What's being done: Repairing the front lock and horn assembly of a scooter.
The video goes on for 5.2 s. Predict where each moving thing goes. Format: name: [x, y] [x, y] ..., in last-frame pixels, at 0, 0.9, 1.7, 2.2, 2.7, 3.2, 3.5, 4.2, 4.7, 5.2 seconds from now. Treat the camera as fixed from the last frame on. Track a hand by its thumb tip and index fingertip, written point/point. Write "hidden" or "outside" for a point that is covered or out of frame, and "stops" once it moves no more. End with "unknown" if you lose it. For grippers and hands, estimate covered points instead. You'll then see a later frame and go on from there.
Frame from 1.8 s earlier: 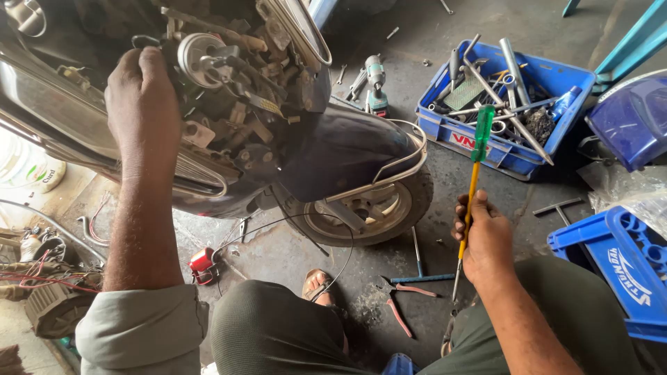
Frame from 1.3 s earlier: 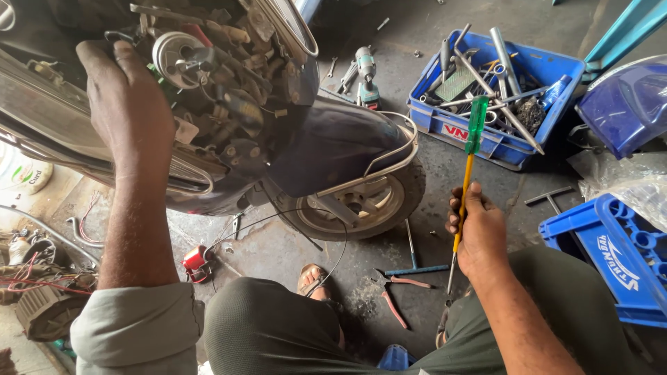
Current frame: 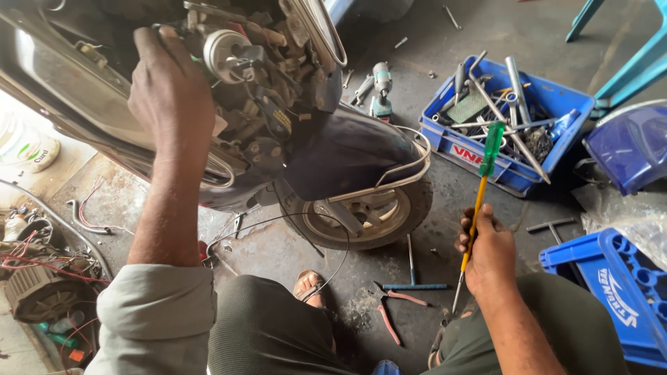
yellow screwdriver with green handle: [476, 214] [471, 214] [465, 213] [457, 216] [443, 214] [440, 211] [447, 211] [455, 262] [480, 278] [489, 272]
left hand: [165, 31]/[169, 46] [171, 34]/[169, 48] [188, 46]/[167, 41] [164, 41]/[155, 40] [164, 42]/[157, 47] [160, 74]/[154, 76] [151, 124]/[130, 122] [430, 275]/[434, 253] [435, 234]/[420, 214] [421, 240]/[406, 219]
right hand: [486, 205]/[468, 215] [480, 208]/[462, 218] [474, 206]/[456, 216] [466, 206]/[450, 217] [454, 202]/[439, 214] [450, 201]/[434, 214] [449, 198]/[441, 215] [450, 241]/[439, 249] [478, 262]/[469, 266] [486, 257]/[477, 259]

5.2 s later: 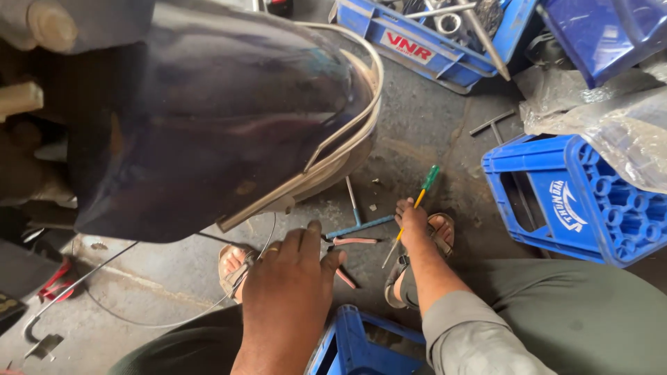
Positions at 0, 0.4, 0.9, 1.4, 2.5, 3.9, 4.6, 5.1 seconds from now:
left hand: [342, 258]/[315, 223] [332, 258]/[300, 225] outside/[118, 362] outside unknown
right hand: [410, 198]/[399, 200] [414, 192]/[419, 193] [425, 256]/[428, 224] unknown

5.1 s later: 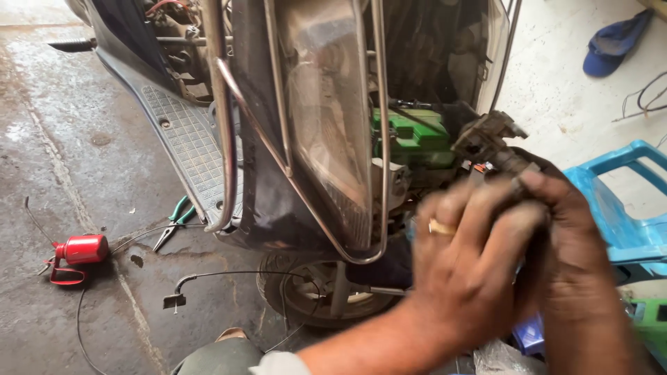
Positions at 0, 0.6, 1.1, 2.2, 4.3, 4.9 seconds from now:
metal ignition lock assembly: [502, 154] [487, 145] [488, 153] [482, 163] hidden hidden
key with black and yellow tag: [502, 220] [522, 206] [531, 238] [522, 221] hidden hidden
left hand: [541, 230]/[528, 200] [495, 169]/[494, 171] [494, 172]/[488, 157] [509, 178]/[497, 161] [400, 166]/[389, 164] [384, 164]/[380, 157]
right hand: [525, 172]/[505, 167] [545, 193]/[535, 196] [543, 206]/[532, 212] [511, 218]/[518, 214] unknown

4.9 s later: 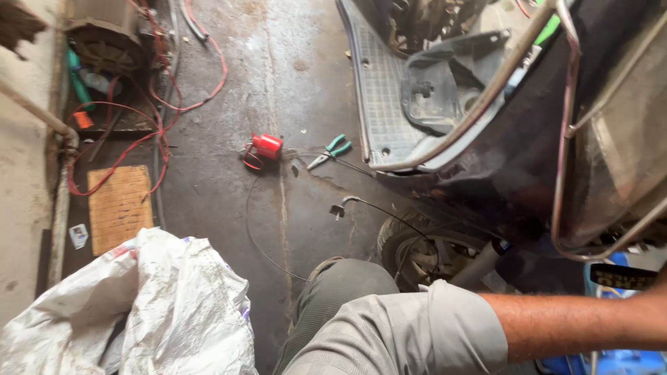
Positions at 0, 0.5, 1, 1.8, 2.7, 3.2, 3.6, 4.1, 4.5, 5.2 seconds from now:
left hand: outside/[658, 183] outside outside outside outside outside outside outside outside outside

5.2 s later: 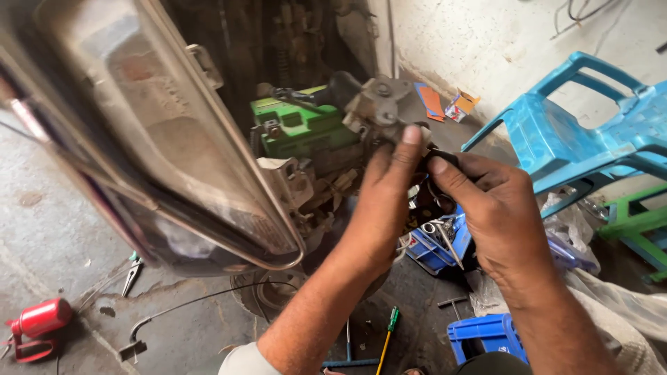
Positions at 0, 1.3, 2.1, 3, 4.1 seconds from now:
metal ignition lock assembly: [388, 117] [357, 130] [385, 124] [370, 130] [376, 129]
key with black and yellow tag: [441, 172] [440, 219] [466, 217] [446, 214] [424, 203]
left hand: [406, 131]/[428, 145] [371, 139]/[425, 127] [417, 136]/[438, 146] [400, 136]/[426, 143] [407, 123]/[422, 138]
right hand: [440, 165]/[429, 160] [440, 162]/[423, 180] [462, 159]/[456, 185] [444, 168]/[437, 185] [447, 187]/[427, 194]

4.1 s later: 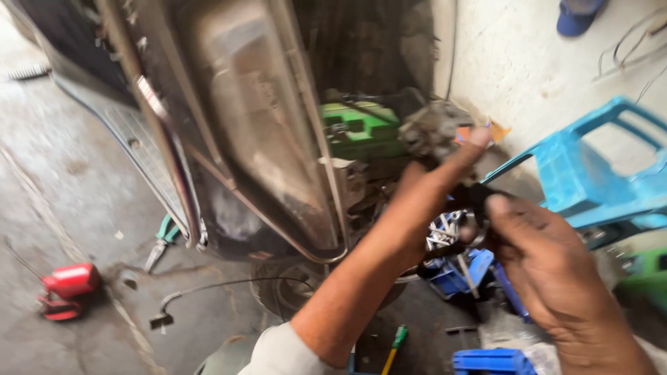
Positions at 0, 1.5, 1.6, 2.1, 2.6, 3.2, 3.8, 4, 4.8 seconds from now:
metal ignition lock assembly: [440, 141] [450, 151] [451, 156] [444, 157] [445, 157] [442, 154] [482, 141] [480, 139] [451, 149]
key with black and yellow tag: [471, 217] [511, 232] [497, 215] [494, 219] [485, 214] [490, 226] [516, 241] [523, 231] [478, 225]
left hand: [477, 138]/[482, 155] [425, 139]/[470, 139] [443, 144]/[470, 143] [462, 154]/[470, 160] [463, 154]/[470, 156] [458, 153]/[460, 149] [476, 144]/[498, 151] [469, 139]/[490, 149] [484, 165]/[482, 156]
right hand: [498, 204]/[474, 209] [505, 232]/[518, 209] [493, 220]/[507, 201] [486, 221]/[503, 202] [478, 216]/[471, 208] [478, 228]/[484, 212] [512, 256]/[513, 221] [504, 245]/[522, 211] [475, 208]/[468, 195]

